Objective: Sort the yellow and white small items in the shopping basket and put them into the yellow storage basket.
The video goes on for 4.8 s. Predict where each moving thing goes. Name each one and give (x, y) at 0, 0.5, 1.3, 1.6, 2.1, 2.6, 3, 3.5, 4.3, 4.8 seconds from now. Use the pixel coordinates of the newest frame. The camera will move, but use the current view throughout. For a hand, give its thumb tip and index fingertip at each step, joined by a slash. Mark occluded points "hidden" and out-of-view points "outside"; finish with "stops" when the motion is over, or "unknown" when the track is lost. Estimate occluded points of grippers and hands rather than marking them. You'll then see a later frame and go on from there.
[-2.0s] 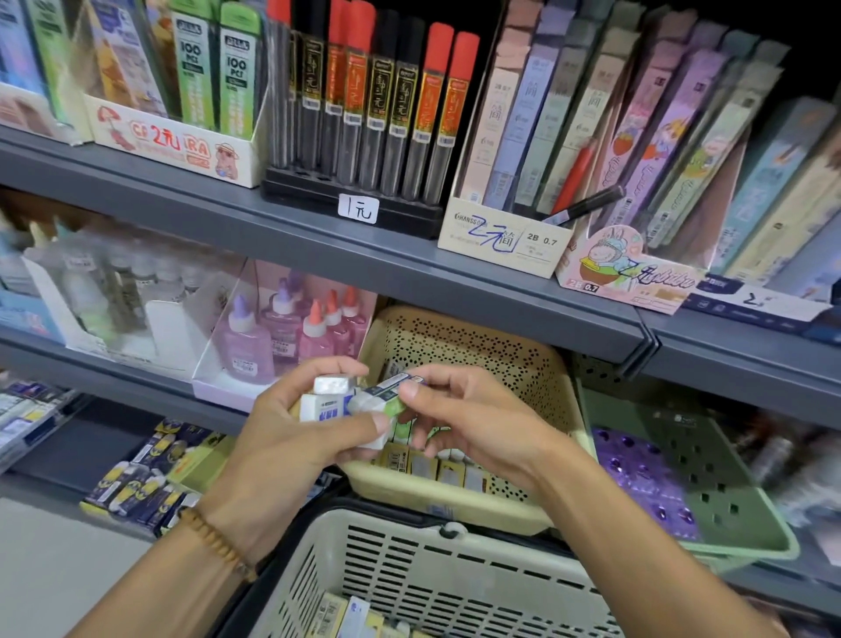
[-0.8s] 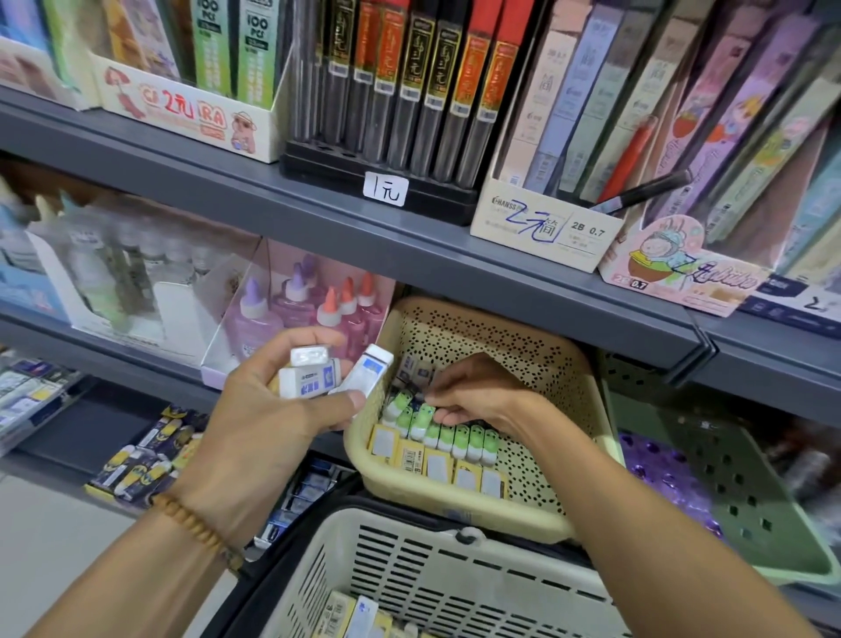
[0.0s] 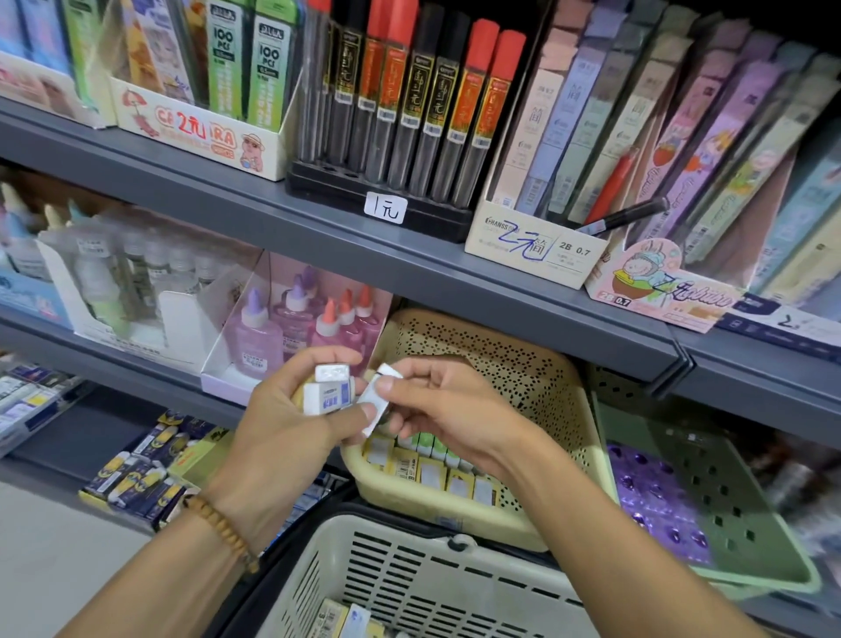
white eraser with blue label: (377, 397) (454, 391) hidden hidden (441, 392) (441, 392) (441, 392) (441, 392) hidden hidden
pair of white and blue erasers: (328, 392) (351, 389) (374, 421) (425, 402) (473, 398) (464, 401) stops
white eraser with blue label: hidden hidden hidden hidden (360, 423) (349, 426) (377, 434) (495, 404) (490, 406) (487, 406)
yellow eraser with barcode: hidden hidden hidden (350, 418) (341, 386) (328, 384) (357, 395) (360, 393) (416, 441) (456, 473)
left hand: (382, 409)/(370, 361) (370, 377)/(396, 383) (423, 466)/(408, 449) (409, 429)/(402, 424) (372, 409)/(375, 375) (361, 408)/(377, 384) (398, 402)/(401, 367) (385, 385)/(393, 386) (424, 444)/(424, 422) (430, 515)/(422, 495)
right hand: (369, 387)/(370, 392) (461, 374)/(460, 375) (368, 414)/(356, 392) (418, 391)/(414, 389) (474, 381)/(472, 388) (477, 373)/(474, 383) (391, 400)/(397, 405) (509, 386)/(499, 388) (407, 412)/(403, 415) (455, 444)/(449, 460)

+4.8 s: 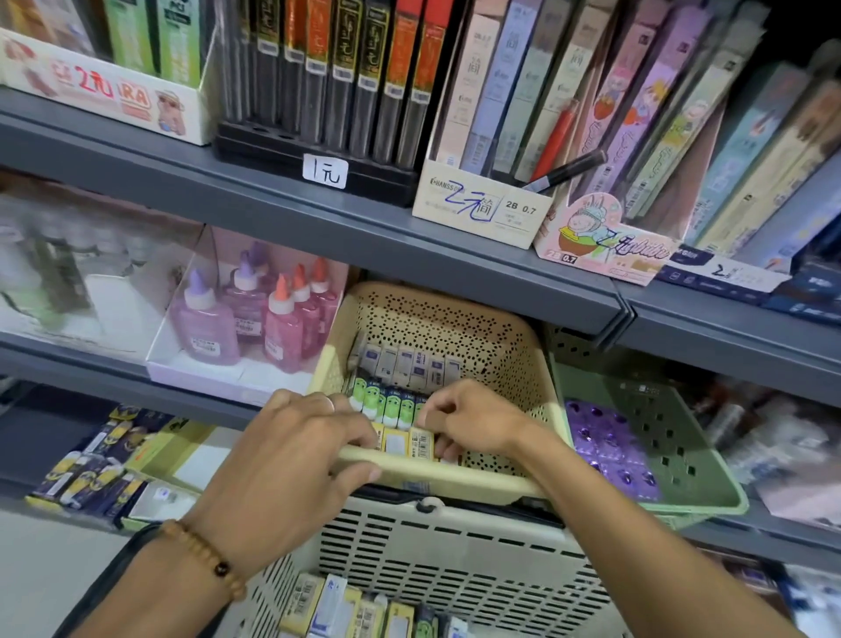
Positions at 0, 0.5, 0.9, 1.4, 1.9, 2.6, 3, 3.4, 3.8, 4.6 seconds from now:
small stack of white erasers: hidden outside outside outside outside outside outside (553, 618) (486, 416) (400, 358)
white eraser with blue label: hidden hidden hidden hidden hidden hidden hidden (450, 635) (407, 528) (336, 395)
white eraser with blue label: hidden hidden hidden hidden hidden hidden hidden outside outside (304, 487)
green and navy eraser: hidden hidden hidden hidden hidden hidden hidden hidden (351, 600) (299, 450)
yellow eraser with barcode: hidden hidden hidden hidden hidden hidden (386, 609) (372, 595) (289, 501) (236, 385)
pair of white and blue erasers: hidden hidden hidden hidden hidden hidden hidden (399, 609) (329, 511) (274, 387)
left hand: (394, 482)/(384, 463) (409, 496)/(419, 474) outside/(347, 567) outside/(350, 608) outside/(383, 610) outside/(407, 618) outside/(411, 607) outside/(447, 596) (383, 575)/(398, 483) (328, 440)/(331, 376)
right hand: (419, 413)/(414, 428) (503, 403)/(489, 407) (507, 605)/(498, 627) (466, 635)/outside outside outside/(449, 629) outside/(479, 618) (577, 622)/(523, 568) (481, 412)/(482, 393) (413, 334)/(406, 331)

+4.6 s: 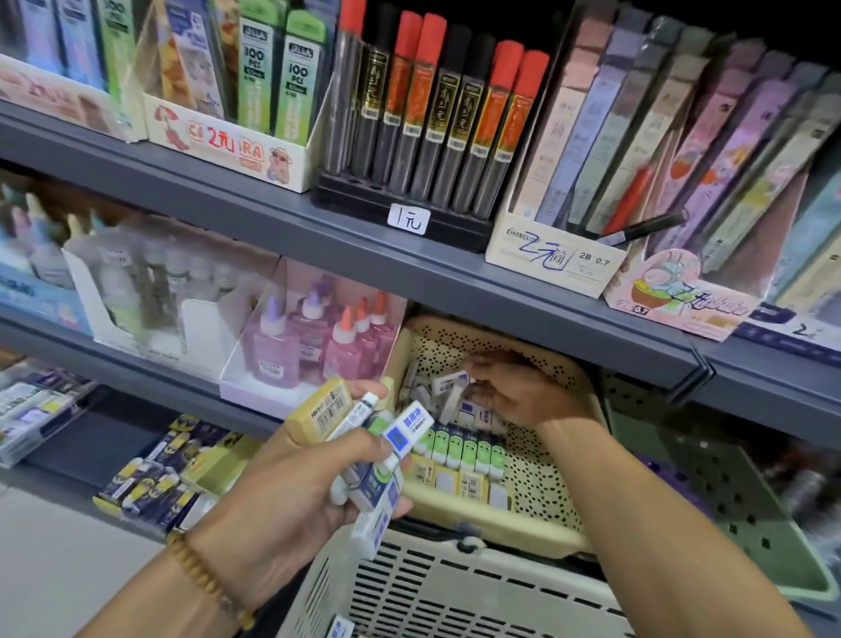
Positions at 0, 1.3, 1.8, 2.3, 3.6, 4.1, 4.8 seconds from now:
white eraser with blue label: (409, 429) (403, 415) (403, 410) (427, 394) hidden hidden hidden
white eraser with blue label: (377, 518) (376, 501) (377, 494) (396, 477) (400, 433) (502, 415) hidden
green and navy eraser: (373, 480) (372, 464) (375, 458) (391, 441) (382, 402) (402, 420) (411, 420)
yellow eraser with barcode: (319, 412) (317, 402) (317, 395) (322, 393) (306, 387) (327, 387) (348, 388)
green and navy eraser: (377, 425) (379, 402) (380, 399) (379, 400) (361, 381) (383, 391) hidden
pair of white and blue erasers: (352, 417) (350, 406) (350, 402) (353, 399) (339, 383) (361, 388) (376, 445)
left hand: (402, 474)/(403, 410) (382, 439)/(391, 419) (395, 440)/(399, 384) (412, 435)/(405, 376) (393, 399)/(375, 368) (410, 416)/(399, 370) (398, 391)/(411, 374)
right hand: (464, 369)/(456, 365) (474, 393)/(488, 407) (467, 375)/(454, 376) (431, 380)/(419, 380) (388, 461)/(408, 427) (494, 408)/(503, 419) (399, 460)/(405, 401)

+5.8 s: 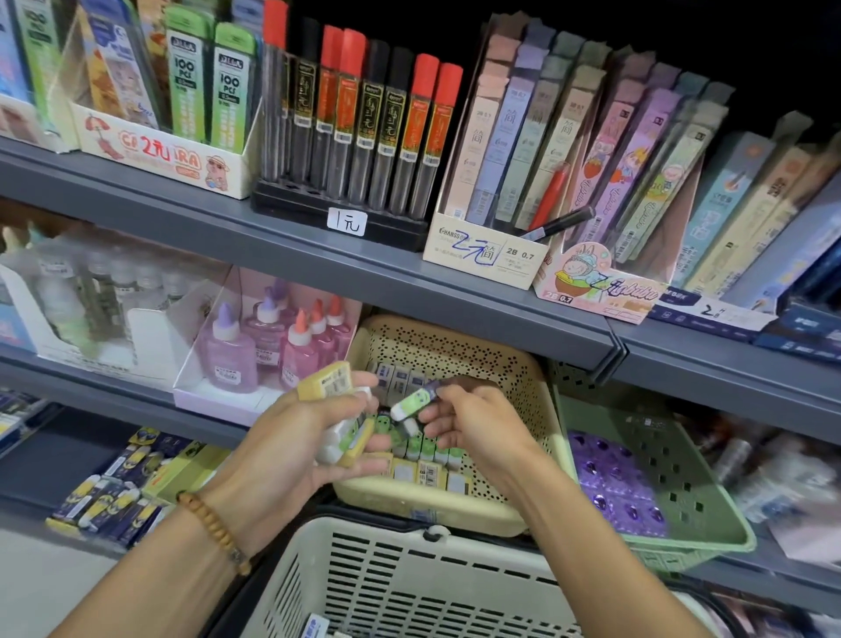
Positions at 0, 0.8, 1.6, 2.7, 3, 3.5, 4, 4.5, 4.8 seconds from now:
green and navy eraser: (414, 401) (407, 439) (410, 433) (411, 437) (411, 437) hidden hidden hidden hidden
yellow eraser with barcode: (357, 441) (326, 426) (329, 422) (453, 467) (456, 476) stops
yellow eraser with barcode: (326, 383) (283, 374) (284, 373) (281, 381) (304, 387) (358, 422) (373, 447) hidden hidden
green and navy eraser: hidden (315, 419) (319, 418) (341, 421) (356, 424) (373, 481) (322, 397) (337, 417) (422, 403)
pair of white and blue erasers: (335, 441) (297, 431) (299, 427) (308, 428) (324, 426) (354, 464) (287, 403) (305, 403) (315, 411)
left hand: (367, 399)/(384, 381) (328, 384)/(345, 374) (328, 382)/(347, 365) (331, 390)/(349, 371) (320, 370)/(369, 370) (378, 417)/(404, 424) (321, 419)/(326, 366) (348, 436)/(348, 386) (345, 395)/(352, 383)
right hand: (437, 393)/(418, 404) (421, 440)/(424, 421) (427, 431)/(392, 400) (453, 499)/(453, 459) (451, 495)/(450, 459) (360, 399)/(358, 417) (377, 435)/(380, 429) (336, 402)/(338, 405) (433, 388)/(424, 380)

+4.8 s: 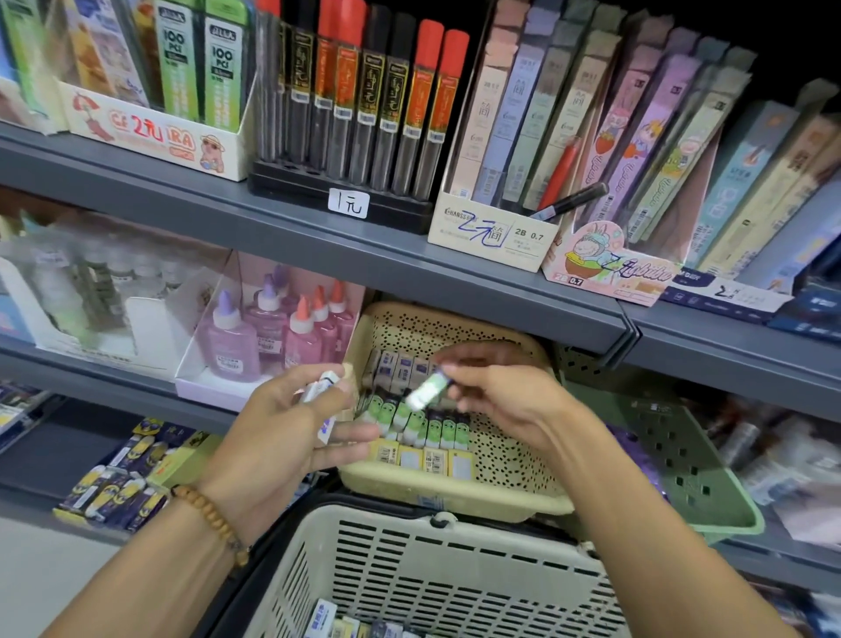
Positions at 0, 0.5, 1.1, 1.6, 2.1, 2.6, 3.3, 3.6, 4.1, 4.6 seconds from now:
green and navy eraser: (428, 389) (451, 410) hidden hidden hidden hidden hidden hidden hidden hidden
pair of white and blue erasers: (321, 399) (339, 403) (354, 401) (346, 420) (478, 376) (461, 386) stops
left hand: (351, 382)/(357, 371) (354, 397)/(363, 377) (367, 409)/(368, 382) (369, 396)/(368, 371) (435, 459)/(421, 431) (428, 475)/(405, 458) (424, 472)/(410, 454) (416, 495)/(418, 479) outside/(387, 599) outside/(427, 637)
right hand: (439, 374)/(430, 366) (444, 398)/(429, 395) (381, 359)/(374, 362) (366, 399)/(354, 396) (493, 360)/(484, 372) (455, 367)/(462, 374) (453, 390)/(455, 376) (512, 415)/(504, 416) outside outside

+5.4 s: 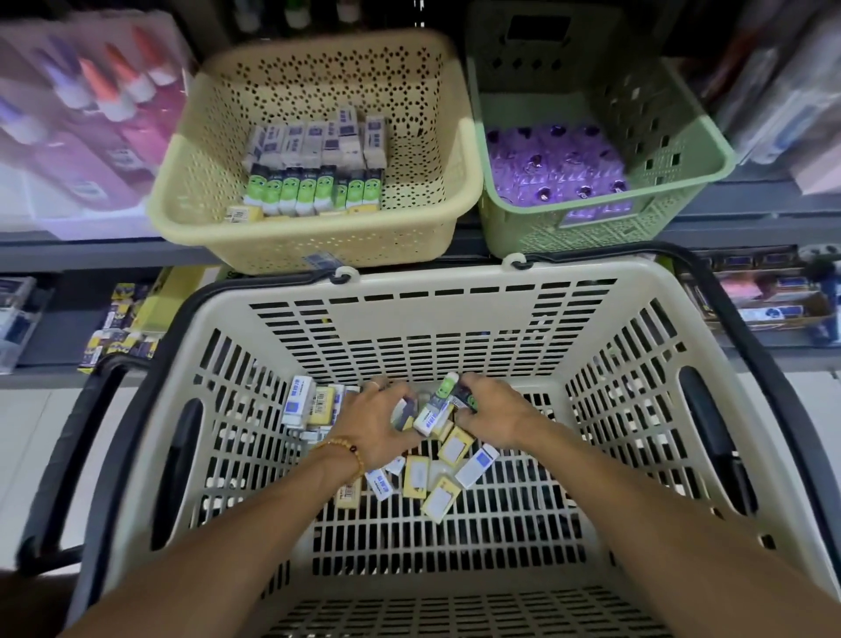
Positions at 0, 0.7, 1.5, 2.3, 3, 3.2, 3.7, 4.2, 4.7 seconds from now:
green and navy erasers: (455, 392) (417, 355) (361, 168) (359, 178) (348, 183) stops
handful of assorted erasers: (401, 414) (312, 378) (130, 195) (142, 196) (151, 199) (143, 196) (97, 211) (85, 192) (115, 194)
white eraser with blue label: hidden (327, 390) (38, 138) (62, 139) (114, 88) (257, 84) (253, 130) (200, 114) (102, 85)
green and navy eraser: hidden (316, 367) (60, 138) (83, 139) (99, 129) (102, 134) (46, 148) (59, 126) (304, 131)
left hand: (420, 430)/(413, 402) (307, 330)/(329, 337) outside/(48, 82) (25, 85)/(71, 86) (38, 87)/(90, 89) (35, 88)/(76, 89) outside/(30, 92) outside outside/(36, 88)
right hand: (459, 409)/(451, 394) (409, 349)/(399, 322) (354, 167)/(368, 166) (356, 166)/(360, 166) (169, 125)/(139, 111) (289, 79)/(289, 71) (280, 114)/(263, 106) (113, 187)/(109, 138) (287, 78)/(299, 101)

